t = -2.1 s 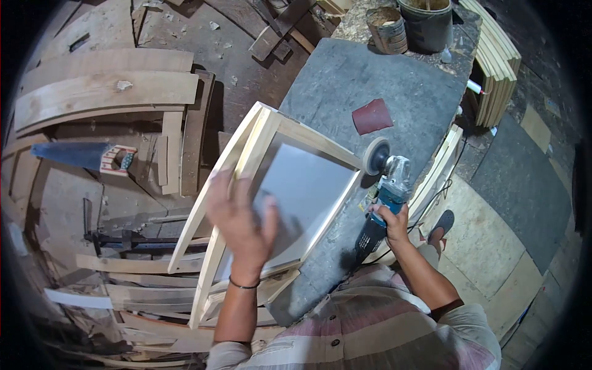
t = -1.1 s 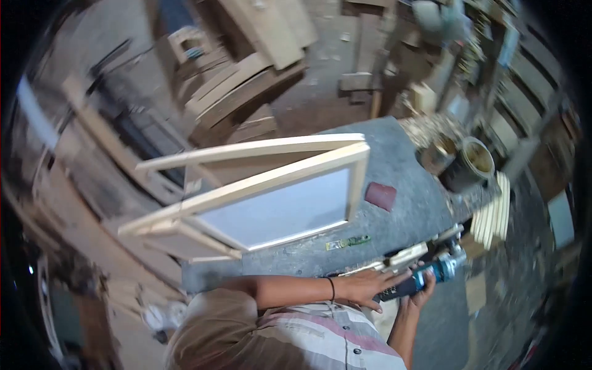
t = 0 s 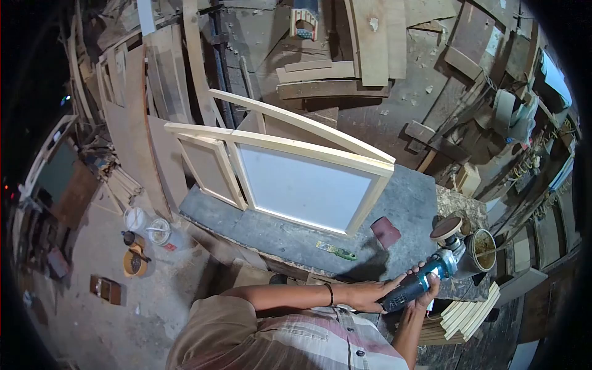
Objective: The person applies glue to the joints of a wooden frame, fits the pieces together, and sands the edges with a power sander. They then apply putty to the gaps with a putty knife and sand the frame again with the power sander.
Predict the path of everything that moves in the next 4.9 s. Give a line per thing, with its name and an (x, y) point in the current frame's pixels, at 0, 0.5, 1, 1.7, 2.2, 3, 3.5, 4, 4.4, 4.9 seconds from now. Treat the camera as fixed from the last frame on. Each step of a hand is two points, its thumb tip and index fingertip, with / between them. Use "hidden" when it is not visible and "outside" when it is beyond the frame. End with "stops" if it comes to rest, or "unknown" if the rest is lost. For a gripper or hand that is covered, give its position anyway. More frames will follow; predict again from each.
teal power sander: (427, 274) (419, 272) (400, 262) (320, 272) (254, 196) (164, 112) (166, 112) (170, 111) stops
left hand: (380, 316)/(402, 272) (372, 303)/(397, 265) (330, 280)/(362, 246) (259, 305)/(299, 261) (188, 224)/(213, 201) (182, 142)/(189, 137) stops
right hand: (433, 275)/(429, 259) (428, 275)/(423, 260) (407, 248)/(398, 237) (338, 272)/(338, 253) (238, 192)/(275, 183) (154, 129)/(175, 88) (159, 129)/(173, 90) (163, 125)/(178, 89) stops

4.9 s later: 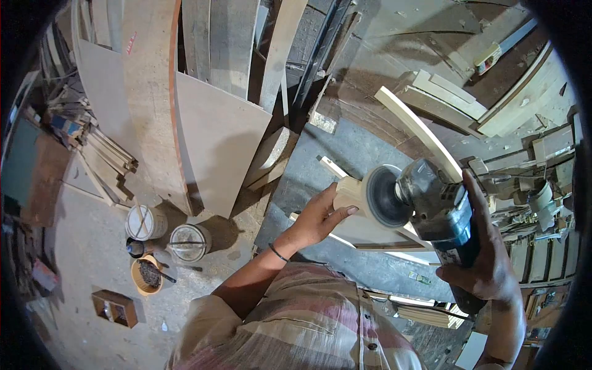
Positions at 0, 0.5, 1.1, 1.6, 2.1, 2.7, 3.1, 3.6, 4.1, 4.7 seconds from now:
teal power sander: (442, 220) (448, 219) (457, 232) (500, 279) (483, 349) (462, 363) (482, 337) (475, 288) (464, 267) (465, 275)
left hand: (353, 209)/(352, 192) (352, 210)/(351, 189) (352, 211)/(351, 189) (354, 203)/(369, 191) (360, 208)/(372, 197) outside (454, 354)/(476, 341) (461, 315)/(459, 299) (430, 324)/(423, 317) (435, 303)/(432, 297)
right hand: (444, 275)/(466, 175) (448, 272)/(472, 174) (453, 281)/(480, 187) (484, 309)/(518, 258) (474, 357)/(496, 343) (462, 365)/(468, 357) (480, 337)/(484, 331) (465, 291)/(468, 284) (457, 276)/(462, 270) (466, 283)/(472, 279)

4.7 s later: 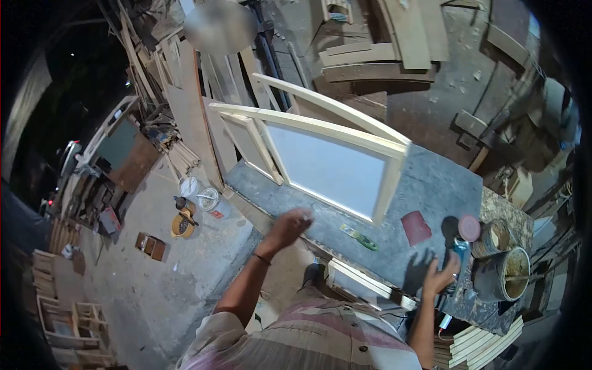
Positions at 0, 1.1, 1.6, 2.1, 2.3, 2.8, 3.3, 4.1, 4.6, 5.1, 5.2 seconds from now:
wooden frame with white panel: (310, 153) (309, 144) (340, 124) (365, 125) (355, 126) (305, 128) (305, 134) (302, 130) stops
green-handled putty knife: (359, 237) (352, 241) (392, 262) (402, 268) (400, 277) (366, 253) (320, 204) (344, 233) (323, 241) (312, 243) (310, 243)
left hand: (311, 221)/(310, 214) (324, 132)/(323, 119) (319, 66)/(316, 53) (286, 33)/(293, 37) (261, 52)/(267, 55) (224, 83)/(234, 85) stops
right hand: (439, 257)/(452, 251) (347, 249)/(352, 243) (378, 263)/(383, 265) (390, 262)/(393, 264) (389, 270)/(389, 272) (359, 255)/(363, 251) (315, 211)/(319, 199) (330, 227)/(343, 222) (313, 238)/(325, 233) (300, 243)/(313, 238) (300, 245)/(311, 238)

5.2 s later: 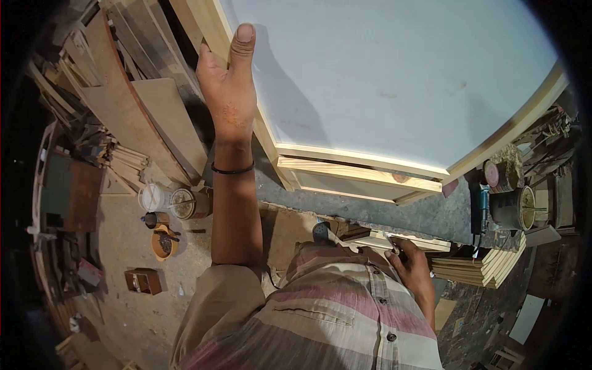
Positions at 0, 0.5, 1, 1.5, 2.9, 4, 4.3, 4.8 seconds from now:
wooden frame with white panel: (375, 102) (372, 81) (376, 74) (376, 74) (379, 83) (371, 79) stops
green-handled putty knife: (394, 245) (444, 242) (466, 230) (467, 205) (467, 205) (466, 185) (468, 185) (471, 181)
left hand: (246, 24)/(238, 25) (230, 32)/(231, 30) (213, 31)/(174, 32) unknown
right hand: (389, 255)/(394, 240) (440, 255)/(444, 239) (462, 239)/(467, 228) (466, 214)/(469, 210) (464, 213)/(466, 208) (462, 202)/(466, 186) (466, 200)/(470, 185) (470, 198)/(473, 184)

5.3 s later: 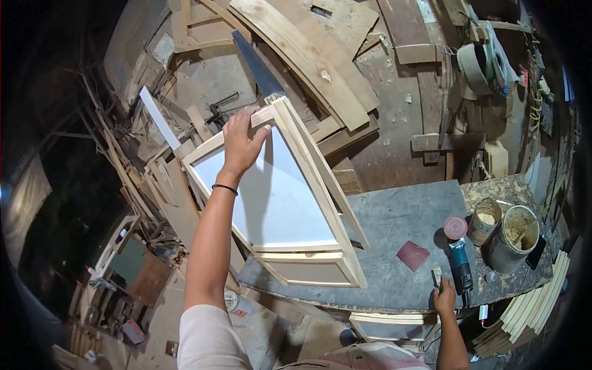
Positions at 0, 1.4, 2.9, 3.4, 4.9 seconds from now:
wooden frame with white panel: (282, 203) (259, 199) (284, 190) (284, 186) (279, 185)
green-handled putty knife: (438, 280) (276, 125) (351, 177) (342, 155) (298, 107)
left hand: (266, 127)/(257, 110) (240, 118)/(250, 115) (257, 113)/(261, 110) stops
right hand: (437, 291)/(444, 275) (293, 136)/(272, 122) (349, 180)/(342, 165) (336, 155)/(331, 140) (310, 123)/(301, 108)

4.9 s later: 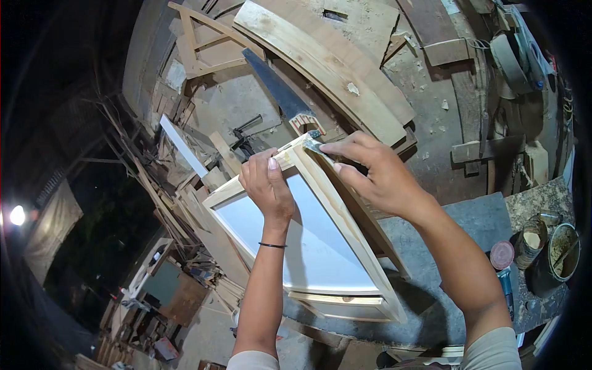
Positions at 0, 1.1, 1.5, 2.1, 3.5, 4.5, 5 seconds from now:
wooden frame with white panel: (310, 236) (315, 243) (309, 238) (270, 235) (335, 264) (339, 265) (338, 271)
green-handled putty knife: (324, 152) (429, 245) (421, 260) (372, 244) (426, 201) (454, 314) (454, 314)
left hand: (273, 161)/(275, 152) (287, 168)/(274, 150) (261, 165)/(253, 149) (266, 216)/(255, 206) (260, 237)/(267, 244) (315, 242)/(308, 244) (321, 244)/(311, 246)
right hand: (342, 173)/(328, 152) (417, 259)/(416, 253) (405, 271)/(414, 260) (347, 255)/(362, 252) (410, 222)/(418, 201) (557, 254)/(560, 251) (535, 238)/(535, 238)

